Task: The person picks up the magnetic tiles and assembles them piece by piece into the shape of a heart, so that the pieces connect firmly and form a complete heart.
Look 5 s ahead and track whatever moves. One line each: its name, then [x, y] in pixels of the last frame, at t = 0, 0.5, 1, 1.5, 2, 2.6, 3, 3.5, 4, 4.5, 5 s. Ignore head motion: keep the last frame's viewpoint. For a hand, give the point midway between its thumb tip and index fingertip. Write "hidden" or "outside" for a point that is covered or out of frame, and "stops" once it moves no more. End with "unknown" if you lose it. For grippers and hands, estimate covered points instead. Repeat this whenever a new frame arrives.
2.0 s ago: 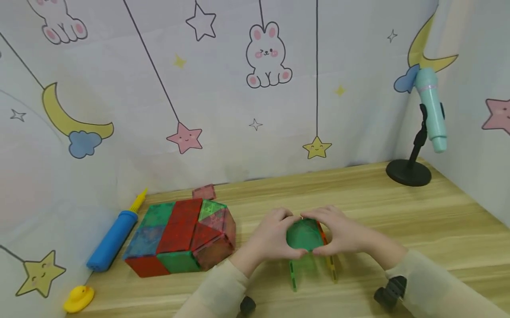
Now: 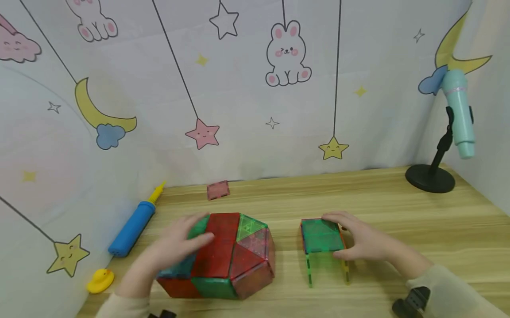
pink square magnetic tile: [218, 190] [218, 190] [218, 190] [218, 190] [206, 203] [198, 209] [208, 182] [292, 226] [324, 250] [335, 267] [337, 271]
large magnetic tile assembly: [218, 254] [218, 255] [223, 257] [229, 255] stops
left hand: [208, 221] [181, 206] [194, 215] [207, 203] [203, 208] [194, 213] [203, 187] [279, 225] [307, 233] [313, 255] [315, 254]
right hand: [322, 233] [321, 231] [322, 231] [326, 230] [327, 231] [327, 231] [327, 231] [322, 216] [328, 230] [341, 252] [341, 257]

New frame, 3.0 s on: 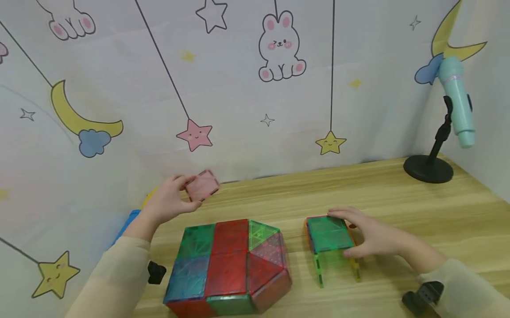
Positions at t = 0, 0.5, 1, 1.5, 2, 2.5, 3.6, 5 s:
green square magnetic tile: [331, 234] [331, 234] [331, 234] [331, 234] [333, 234] [334, 235] [343, 252] [349, 236]
pink square magnetic tile: [202, 186] [295, 232] [329, 255] [341, 271] [342, 274] [352, 267] [373, 259] hidden
small magnetic tile assembly: [334, 249] [334, 249] [334, 249] [334, 249] [333, 251] [336, 252] [341, 265] [345, 257]
left hand: [198, 191] [280, 230] [310, 237] [317, 258] [318, 257] [319, 252] [321, 252] [328, 256]
right hand: [329, 231] [325, 217] [331, 232] [345, 254] [345, 258] [348, 240] [345, 251] [347, 231]

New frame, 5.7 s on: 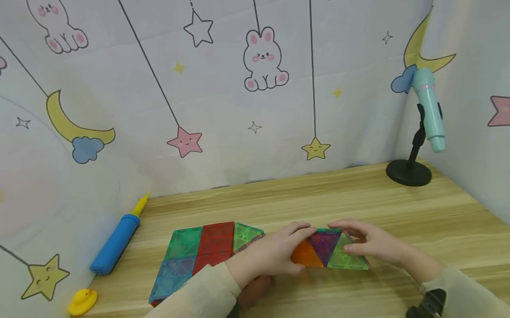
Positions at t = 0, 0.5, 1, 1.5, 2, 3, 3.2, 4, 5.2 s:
small magnetic tile assembly: [327, 250] [325, 247] [323, 250] [319, 246] [310, 226] [273, 212] [263, 211] [253, 216] [241, 213]
large magnetic tile assembly: [213, 261] [213, 261] [213, 261] [213, 261] [212, 268] [246, 270] [248, 268] [248, 270] [260, 264]
left hand: [305, 245] [303, 241] [301, 240] [246, 231] [202, 228] [223, 229] [226, 227] [227, 225] [218, 230]
right hand: [330, 233] [329, 234] [330, 239] [328, 234] [319, 216] [280, 205] [273, 207] [280, 223] [302, 241]

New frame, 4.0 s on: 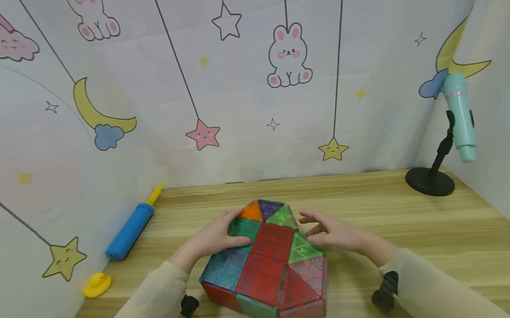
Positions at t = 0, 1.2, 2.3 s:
small magnetic tile assembly: [269, 214] [258, 210] [253, 218]
large magnetic tile assembly: [265, 268] [278, 262] [299, 250]
left hand: [243, 221] [234, 226] [238, 236]
right hand: [297, 223] [320, 243] [325, 231]

